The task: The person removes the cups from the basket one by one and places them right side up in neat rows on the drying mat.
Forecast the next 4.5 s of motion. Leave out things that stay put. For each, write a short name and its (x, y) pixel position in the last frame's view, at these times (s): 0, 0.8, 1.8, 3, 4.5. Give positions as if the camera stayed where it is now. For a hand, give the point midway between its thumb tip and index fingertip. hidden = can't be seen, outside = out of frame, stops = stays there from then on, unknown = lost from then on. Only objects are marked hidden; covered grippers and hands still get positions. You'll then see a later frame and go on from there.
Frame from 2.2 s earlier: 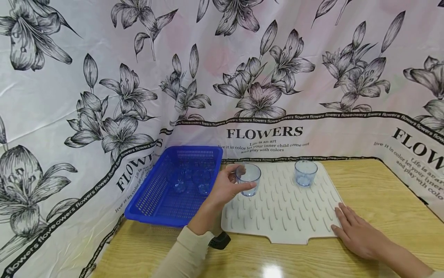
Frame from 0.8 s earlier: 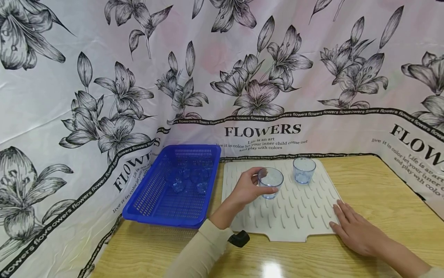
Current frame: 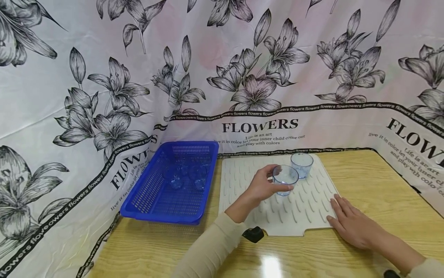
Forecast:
clear blue cup: (284, 179) (301, 183) (310, 185) stops
left hand: (289, 175) (304, 178) (314, 180) (308, 186) (280, 194)

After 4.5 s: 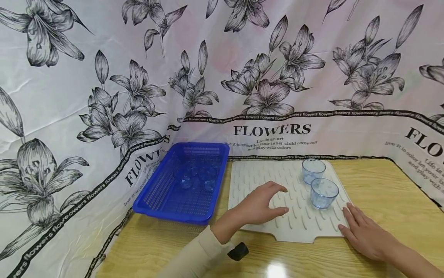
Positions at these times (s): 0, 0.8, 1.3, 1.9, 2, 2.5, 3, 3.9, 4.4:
left hand: (291, 199) (245, 186) (211, 173) (191, 160) (188, 160) (185, 163) (184, 170) (187, 173) (188, 173)

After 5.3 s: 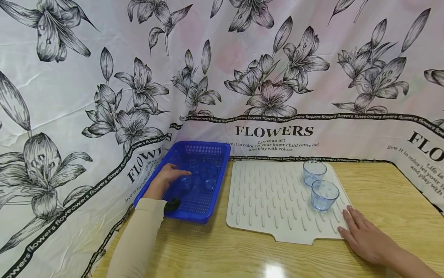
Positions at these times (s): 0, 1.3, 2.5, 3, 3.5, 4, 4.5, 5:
clear blue cup: (185, 175) (188, 168) (196, 164) (203, 164) (213, 165) (221, 166) (229, 166) (238, 165)
left hand: (187, 170) (192, 160) (201, 157) (209, 158) (217, 159) (227, 161) (233, 161) (241, 162)

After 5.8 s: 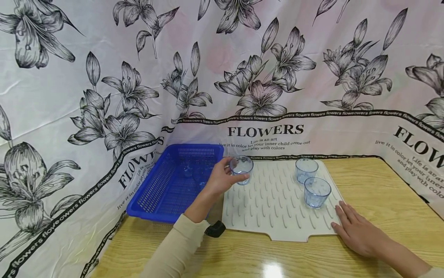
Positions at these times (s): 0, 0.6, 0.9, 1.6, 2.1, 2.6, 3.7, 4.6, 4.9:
clear blue cup: (241, 170) (251, 170) (257, 171) (268, 171) (273, 169) stops
left hand: (244, 165) (254, 165) (260, 166) (271, 166) (276, 165) (278, 164) (277, 164) (274, 164) (273, 164)

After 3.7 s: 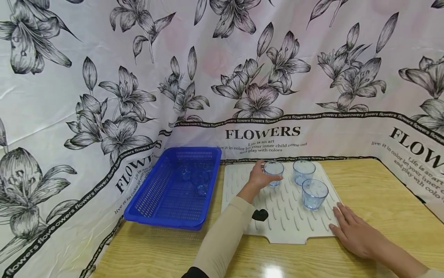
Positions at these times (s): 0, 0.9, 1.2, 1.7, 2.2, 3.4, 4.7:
left hand: (275, 166) (271, 166) (270, 166) (267, 167) (250, 171) (200, 171) (203, 181)

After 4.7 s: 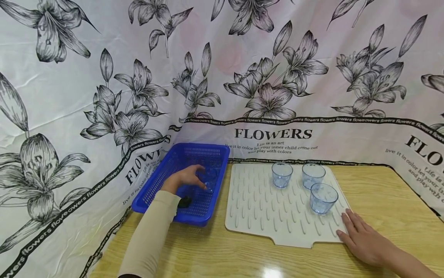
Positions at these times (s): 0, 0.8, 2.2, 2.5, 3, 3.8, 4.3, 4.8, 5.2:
clear blue cup: (207, 181) (207, 180) (209, 167) (211, 164) (215, 163) (228, 168) (242, 171) (256, 181) (260, 185)
left hand: (210, 178) (212, 179) (214, 164) (216, 161) (220, 160) (234, 167) (245, 166) (260, 178) (265, 182)

